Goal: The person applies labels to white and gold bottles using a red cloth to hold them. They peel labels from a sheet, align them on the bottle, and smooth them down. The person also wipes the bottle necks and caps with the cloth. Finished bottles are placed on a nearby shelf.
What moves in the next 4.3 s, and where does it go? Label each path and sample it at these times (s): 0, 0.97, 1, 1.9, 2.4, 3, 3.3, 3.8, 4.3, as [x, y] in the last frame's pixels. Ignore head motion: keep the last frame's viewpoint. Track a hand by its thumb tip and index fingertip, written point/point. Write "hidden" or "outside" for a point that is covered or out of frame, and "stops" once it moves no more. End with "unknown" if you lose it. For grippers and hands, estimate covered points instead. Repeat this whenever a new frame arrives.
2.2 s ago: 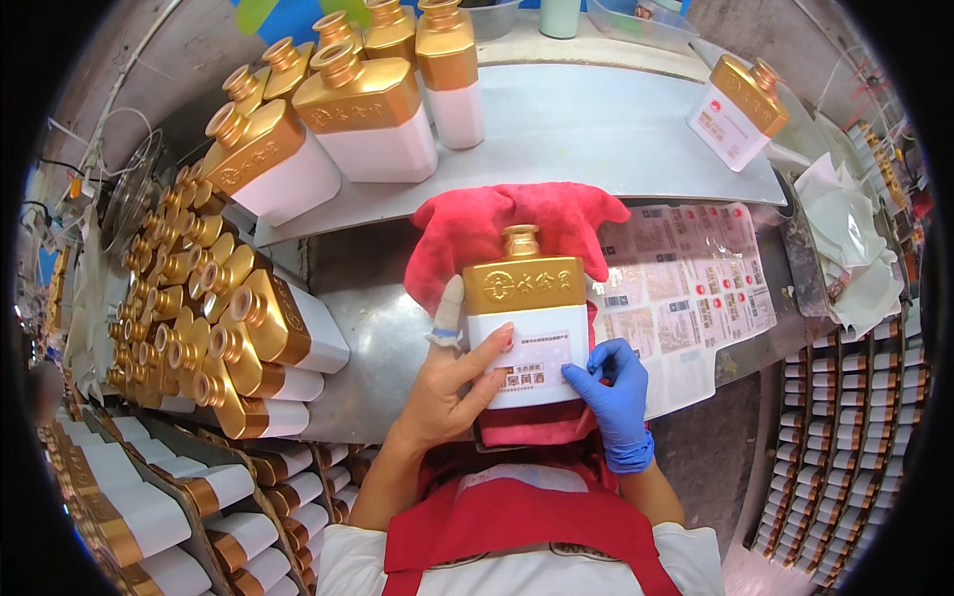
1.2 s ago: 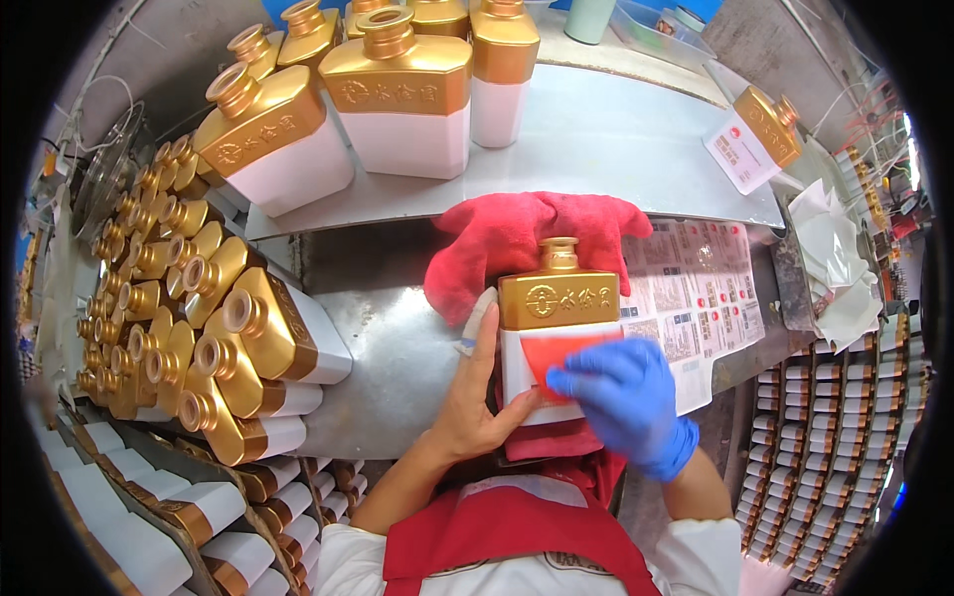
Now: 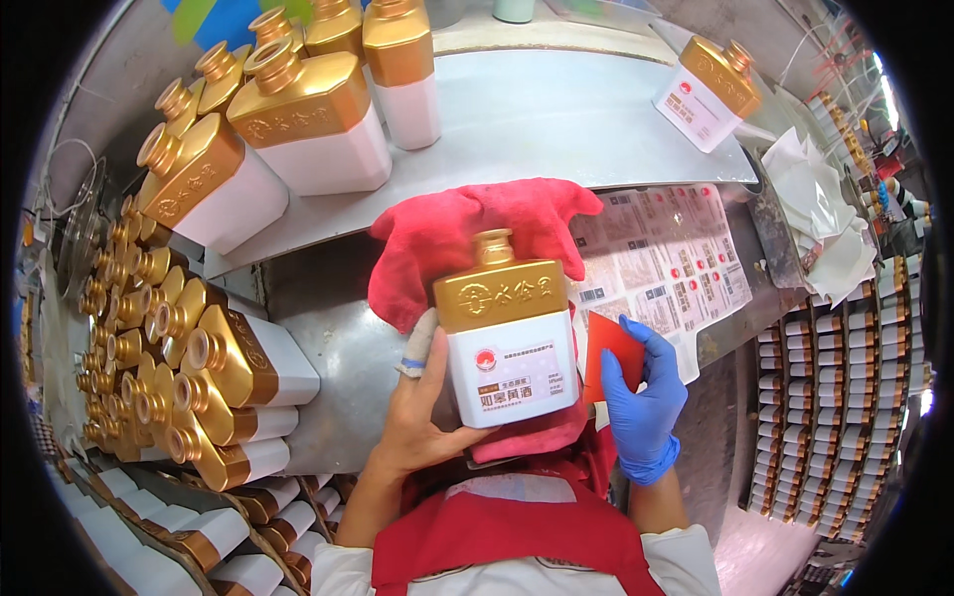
white and gold bottle: hidden [508, 335] [507, 335] [510, 343] [503, 349] [520, 351] [522, 357] [506, 338] [511, 343]
red plastic scraper: [610, 358] [501, 449] [506, 425] [571, 414] [569, 266] [632, 255] [629, 275] [597, 263] [622, 280]
right hand: [606, 359]/[636, 318] [531, 462]/[510, 454] [532, 441]/[512, 429] [605, 435]/[573, 432] [510, 215]/[500, 219] [567, 236]/[534, 247] [561, 260]/[526, 264] [529, 237]/[497, 241] [555, 255]/[506, 260]

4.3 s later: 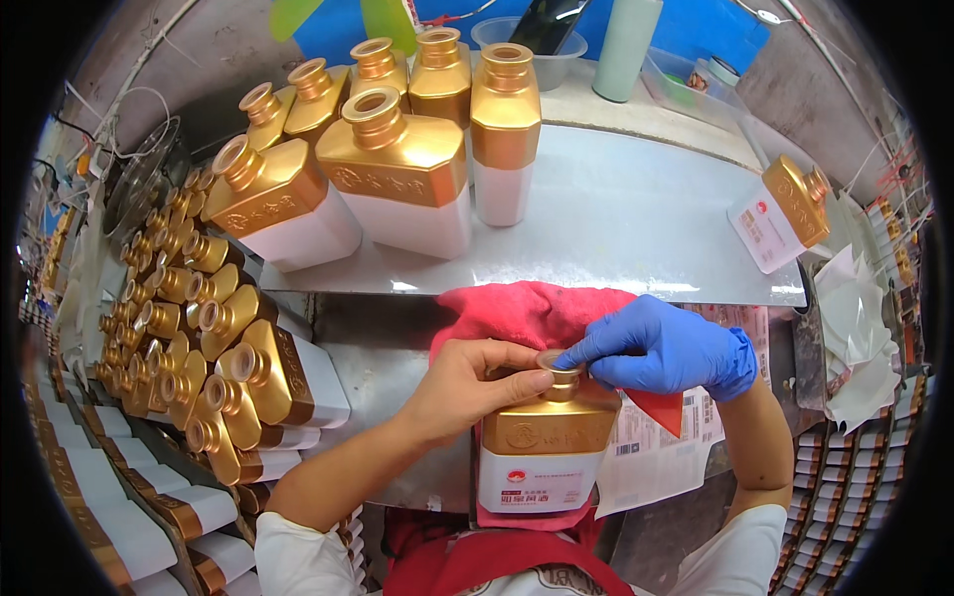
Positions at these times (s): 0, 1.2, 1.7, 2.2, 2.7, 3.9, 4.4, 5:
red plastic scraper: [659, 408] [644, 433] [645, 413] [641, 425] [646, 428] [643, 416] [641, 410] [641, 409]
left hand: [544, 374]/[552, 363] [548, 397]/[558, 371] [553, 384]/[560, 363] [544, 399]/[552, 369] [546, 406]/[557, 371] [554, 391]/[552, 368] [558, 392]/[553, 368] [553, 386]/[551, 371]
right hand: [606, 372]/[562, 366] [580, 412]/[561, 375] [593, 371]/[567, 355] [571, 406]/[570, 378] [575, 405]/[573, 381] [582, 372]/[569, 366] [586, 370]/[566, 364] [589, 364]/[568, 357]

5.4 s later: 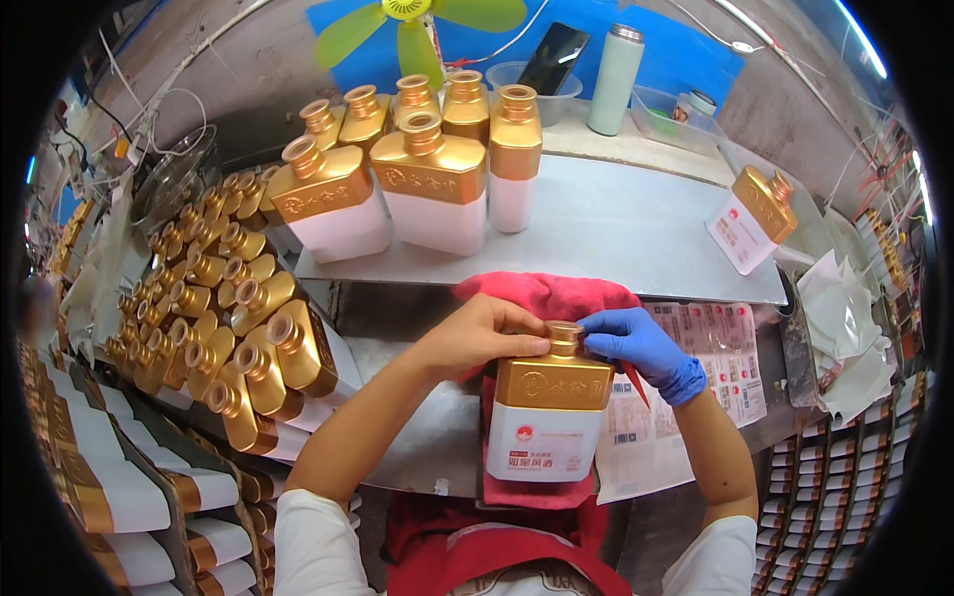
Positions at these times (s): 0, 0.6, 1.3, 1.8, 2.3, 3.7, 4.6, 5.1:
white and gold bottle: [549, 408] [550, 408] [542, 407] [547, 414] [548, 425] [550, 408] [562, 445] [574, 444]
red plastic scraper: [634, 381] [633, 378] [624, 375] [629, 387] [631, 394] [627, 403] [649, 453] [648, 451]
left hand: [545, 347]/[552, 336] [551, 339]/[552, 337] [544, 335]/[541, 334] [544, 352]/[544, 340] [539, 379]/[550, 355] [600, 467]/[559, 380] [541, 334]/[561, 311] [513, 474]/[543, 430]
right hand: [585, 342]/[573, 336] [583, 346]/[578, 338] [569, 342]/[563, 335] [574, 352]/[569, 344] [577, 378]/[572, 357] [585, 352]/[579, 343] [586, 405]/[577, 393] [592, 391]/[576, 384]

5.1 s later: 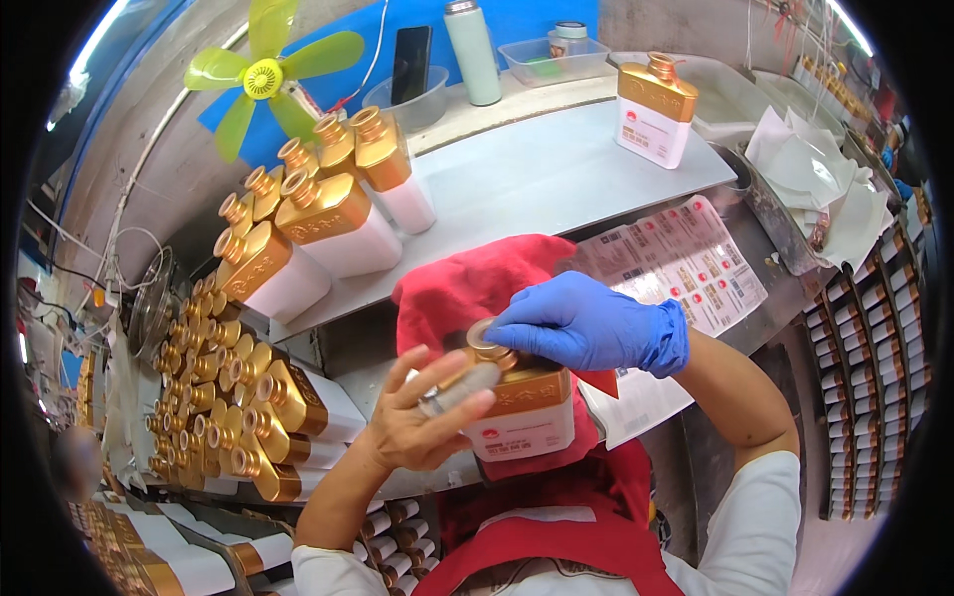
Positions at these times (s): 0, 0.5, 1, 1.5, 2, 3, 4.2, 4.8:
white and gold bottle: [516, 396] [506, 406] [514, 425] [511, 451] [627, 481] [715, 435] hidden [720, 428]
white and gold bottle: [310, 402] [310, 402] [310, 402] [310, 402] [310, 402] [310, 402] [377, 409] [502, 370]
red plastic scraper: [599, 381] [645, 389] [644, 413] hidden hidden hidden hidden [713, 191]
left hand: [479, 442]/[486, 393] [553, 438]/[555, 378] [507, 494]/[488, 441] [421, 351]/[520, 343] [311, 365]/[367, 329] [272, 438]/[251, 429] [330, 421]/[314, 411] [479, 309]/[476, 300]
right hand: [504, 341]/[502, 340] [514, 374]/[542, 366] [522, 398]/[537, 382] [540, 458]/[548, 438] [674, 515]/[690, 490] [728, 429]/[722, 433] [639, 409]/[622, 394] [672, 152]/[689, 116]

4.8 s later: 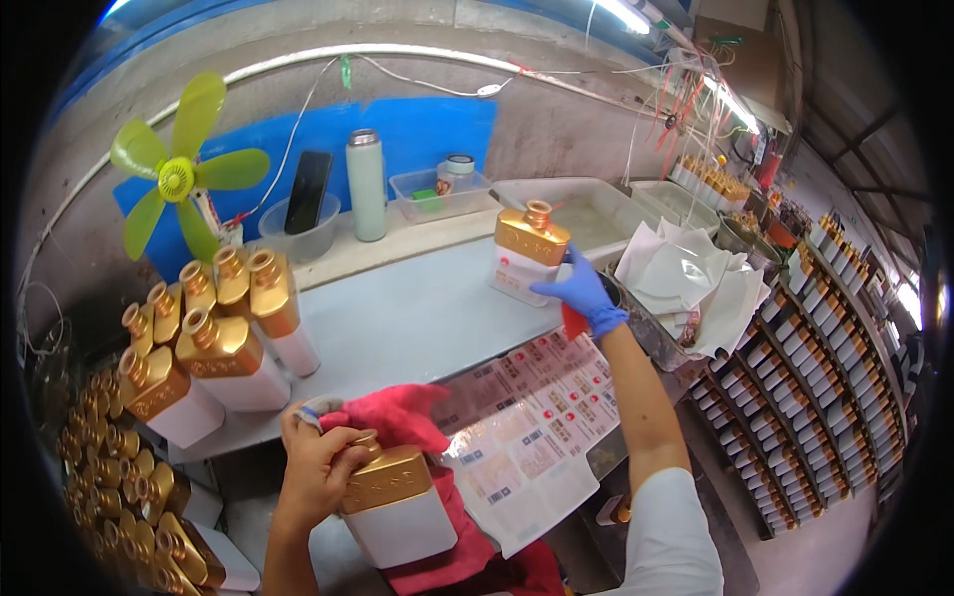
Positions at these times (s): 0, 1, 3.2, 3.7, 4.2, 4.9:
white and gold bottle: [392, 504] [372, 458] [366, 472] [386, 493] stops
red plastic scraper: [574, 319] [831, 568] [816, 571] hidden hidden hidden
left hand: [364, 454]/[361, 446] [346, 415]/[337, 402] [349, 414]/[337, 377] outside/[549, 551] outside/[467, 557] [322, 591]/[342, 523]

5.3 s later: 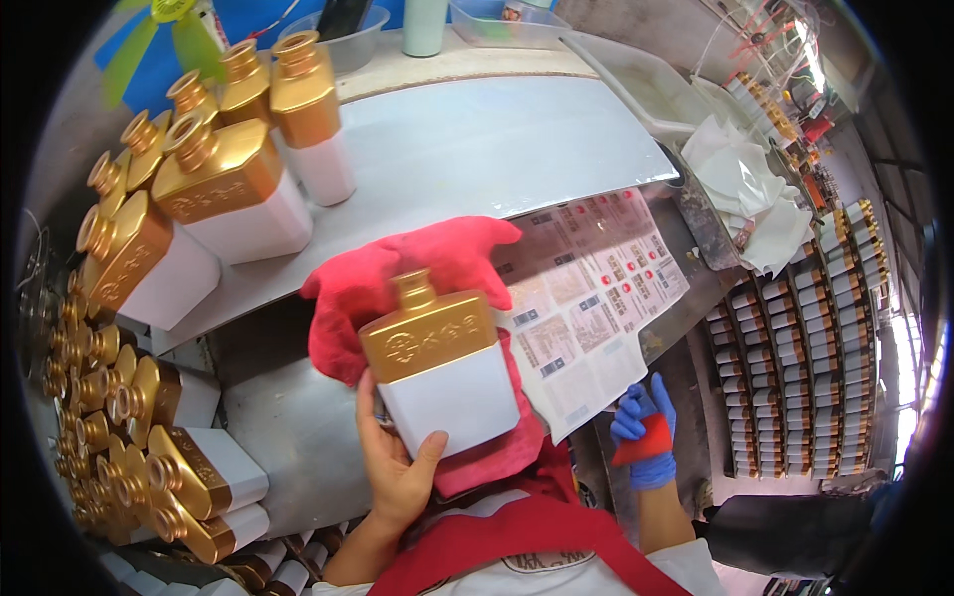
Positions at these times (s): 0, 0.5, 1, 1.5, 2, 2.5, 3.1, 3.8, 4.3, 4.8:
white and gold bottle: [438, 370] [426, 373] [422, 373] [418, 371] [411, 387] [413, 382] [421, 367] [439, 363] [434, 369] [432, 371]
red plastic scraper: [642, 441] [684, 316] [678, 312] [699, 279] [670, 183] [710, 184] [709, 276] [624, 432] hidden hidden
clear printed label with barcode: [671, 280] [671, 280] [670, 278] [695, 246] [699, 198] [700, 150] [703, 247] [509, 494] [455, 413] [455, 404]
left hand: [441, 436]/[364, 373] [422, 423]/[352, 367] [415, 424]/[350, 370] [410, 423]/[347, 368] [405, 437]/[334, 390] [409, 432]/[340, 382] [424, 413]/[362, 354] [421, 411]/[368, 352] [436, 390]/[358, 339] [416, 395]/[354, 345]
right hand: [658, 376]/[636, 387] [670, 284]/[685, 275] [673, 280]/[679, 280] [699, 236]/[700, 237] [655, 163]/[656, 160] [698, 146]/[697, 145] [697, 221]/[701, 220] [542, 406]/[539, 391] [480, 370]/[482, 354] [478, 399]/[487, 325]

